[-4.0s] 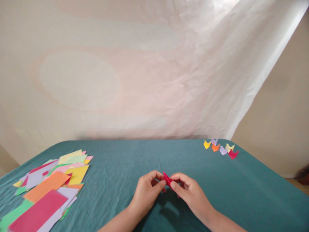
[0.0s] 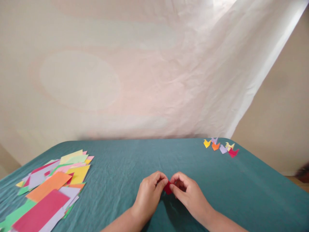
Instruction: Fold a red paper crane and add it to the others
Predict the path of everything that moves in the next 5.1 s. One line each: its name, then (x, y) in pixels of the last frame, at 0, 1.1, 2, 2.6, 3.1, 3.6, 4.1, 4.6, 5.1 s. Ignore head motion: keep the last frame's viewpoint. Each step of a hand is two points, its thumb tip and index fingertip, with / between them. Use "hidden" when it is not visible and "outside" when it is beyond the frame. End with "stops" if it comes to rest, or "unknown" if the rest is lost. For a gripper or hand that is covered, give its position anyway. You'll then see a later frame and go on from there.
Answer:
partly folded red origami paper: (168, 188) (170, 182) (171, 187) (171, 189) (167, 175) (168, 180) (168, 185) (171, 187) (170, 182)
left hand: (166, 180)/(169, 187) (165, 180)/(166, 179) (168, 186)/(172, 192) (168, 183)/(171, 190) (158, 172)/(159, 166) (163, 182)/(166, 181) (162, 181)/(162, 182) (166, 185)/(164, 186) (163, 179)/(158, 181)
right hand: (170, 185)/(171, 188) (174, 182)/(174, 184) (174, 181)/(173, 186) (173, 182)/(174, 190) (175, 175)/(177, 179) (176, 177)/(171, 171) (174, 181)/(177, 184) (173, 189)/(171, 182) (177, 176)/(174, 176)

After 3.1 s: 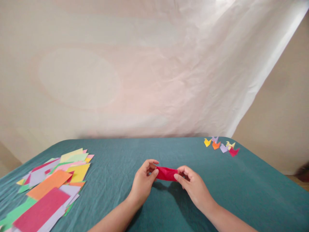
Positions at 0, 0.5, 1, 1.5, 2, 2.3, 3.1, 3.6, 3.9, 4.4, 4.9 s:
partly folded red origami paper: (167, 174) (168, 179) (168, 184) (171, 186) (170, 181) (168, 181) (168, 185) stops
left hand: (158, 170)/(159, 165) (163, 181)/(166, 180) (162, 180)/(162, 181) (166, 184)/(164, 185) (163, 178)/(158, 180) (161, 177)/(158, 178) (165, 190)/(167, 184) (164, 189)/(168, 184) (162, 186)/(167, 183) (163, 188)/(167, 182) (163, 189)/(166, 187)
right hand: (175, 174)/(177, 178) (176, 176)/(171, 170) (174, 180)/(177, 183) (173, 188)/(171, 181) (177, 175)/(174, 175) (176, 180)/(173, 177) (175, 184)/(171, 182) (175, 185)/(170, 182) (175, 184)/(171, 181) (174, 184)/(169, 184) (174, 187)/(170, 184)

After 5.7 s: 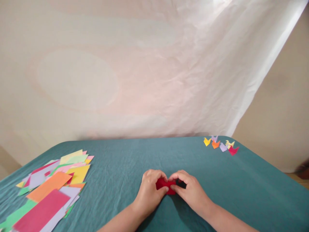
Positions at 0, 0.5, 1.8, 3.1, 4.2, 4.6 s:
partly folded red origami paper: (169, 186) (169, 186) (167, 185) (171, 180) (168, 178) (169, 185)
left hand: (164, 188)/(167, 183) (163, 188)/(167, 184) (161, 186)/(165, 179) (168, 184)/(170, 178) (165, 176)/(166, 178) (167, 180)/(169, 185)
right hand: (174, 186)/(170, 184) (175, 186)/(171, 184) (173, 182)/(170, 186) (175, 183)/(172, 184) (177, 179)/(173, 179) (175, 182)/(173, 183)

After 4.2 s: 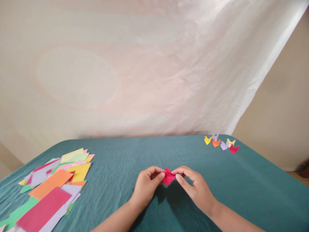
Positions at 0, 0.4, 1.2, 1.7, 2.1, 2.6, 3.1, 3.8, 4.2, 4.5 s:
partly folded red origami paper: (168, 177) (170, 183) (168, 184) (170, 180) (169, 175) (167, 179) (169, 181) (169, 184) stops
left hand: (165, 174)/(166, 176) (167, 178)/(169, 183) (165, 179)/(168, 183) (167, 180)/(168, 171) (161, 177)/(166, 173) (163, 178)/(165, 180) (162, 176)/(165, 178) (163, 183)/(166, 180) (163, 184)/(168, 181) (164, 183)/(168, 182)
right hand: (178, 177)/(173, 177) (175, 180)/(173, 181) (177, 175)/(174, 178) (173, 178)/(173, 182) (177, 177)/(174, 169) (174, 182)/(173, 184) (177, 178)/(175, 177) (176, 183)/(172, 180) (175, 185)/(170, 181) (173, 185)/(169, 183)

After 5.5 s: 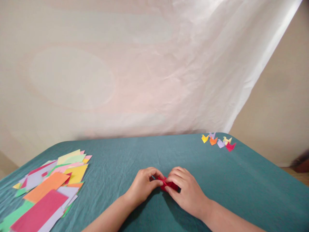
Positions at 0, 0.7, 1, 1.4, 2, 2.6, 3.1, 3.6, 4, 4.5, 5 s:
partly folded red origami paper: (167, 185) (166, 184) (165, 184) (167, 177) (166, 181) (165, 179) (167, 183) (166, 186) (167, 188) (166, 186) (164, 176)
left hand: (162, 182)/(165, 182) (160, 182)/(162, 182) (160, 181)/(161, 182) (161, 176)/(162, 175) (164, 182)/(168, 175) (165, 175)/(165, 174) (164, 181)/(168, 181) (165, 180)/(167, 184) (165, 182)/(168, 186) (164, 183)/(167, 188) (160, 170)/(159, 175)
right hand: (166, 187)/(165, 186) (167, 188)/(165, 186) (167, 189)/(164, 186) (171, 179)/(169, 181) (171, 180)/(166, 180) (172, 178)/(170, 178) (172, 179)/(169, 180) (171, 180)/(169, 185) (172, 181)/(170, 186) (172, 181)/(170, 187) (170, 178)/(169, 179)

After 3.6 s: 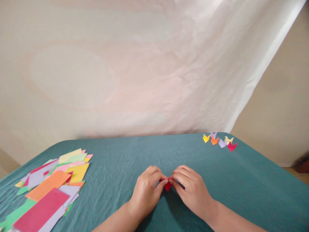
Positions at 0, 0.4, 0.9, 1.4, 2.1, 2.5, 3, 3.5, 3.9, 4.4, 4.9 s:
partly folded red origami paper: (168, 186) (169, 187) (167, 185) (165, 176) (167, 177) (167, 178) (166, 180) (168, 182) (168, 179) (167, 181) (168, 183)
left hand: (166, 180)/(168, 183) (166, 182)/(169, 186) (166, 182)/(168, 188) (162, 169)/(161, 175) (156, 176)/(160, 177) (159, 179)/(161, 179) (162, 178)/(162, 168) (163, 178)/(165, 177) (162, 176)/(163, 174) (161, 178)/(165, 176) (162, 181)/(167, 179)
right hand: (172, 180)/(171, 184) (174, 180)/(171, 185) (174, 181)/(172, 186) (172, 177)/(171, 178) (177, 174)/(173, 172) (173, 183)/(171, 181) (174, 178)/(172, 179) (174, 177)/(171, 177) (175, 174)/(173, 174) (172, 177)/(170, 178) (172, 178)/(171, 178)

